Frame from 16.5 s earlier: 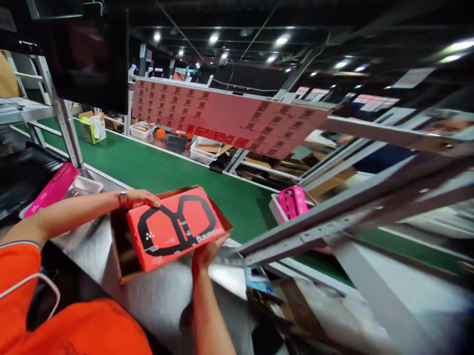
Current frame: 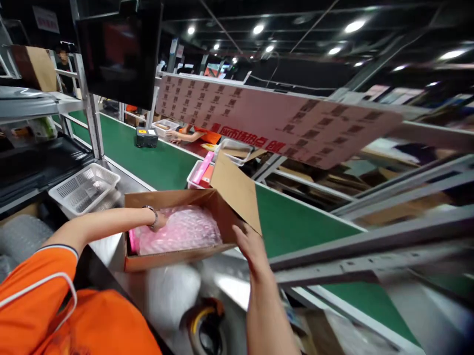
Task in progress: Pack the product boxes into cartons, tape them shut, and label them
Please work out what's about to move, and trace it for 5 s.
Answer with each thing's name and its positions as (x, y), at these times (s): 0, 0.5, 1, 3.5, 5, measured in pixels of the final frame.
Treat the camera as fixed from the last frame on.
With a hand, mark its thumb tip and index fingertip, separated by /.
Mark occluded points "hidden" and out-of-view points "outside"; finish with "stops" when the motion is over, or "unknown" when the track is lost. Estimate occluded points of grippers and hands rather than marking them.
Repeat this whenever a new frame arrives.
brown cardboard carton: (185, 233) (168, 260) (148, 249) (157, 236) (159, 251)
long pink product package: hidden (155, 260) (143, 252) hidden hidden
bubble wrap sheet: hidden (166, 266) (147, 255) (155, 232) (155, 232)
right hand: (233, 224)/(235, 219) (227, 305)/(234, 327) (175, 280)/(194, 254) (186, 231)/(169, 232) (165, 220)/(165, 215)

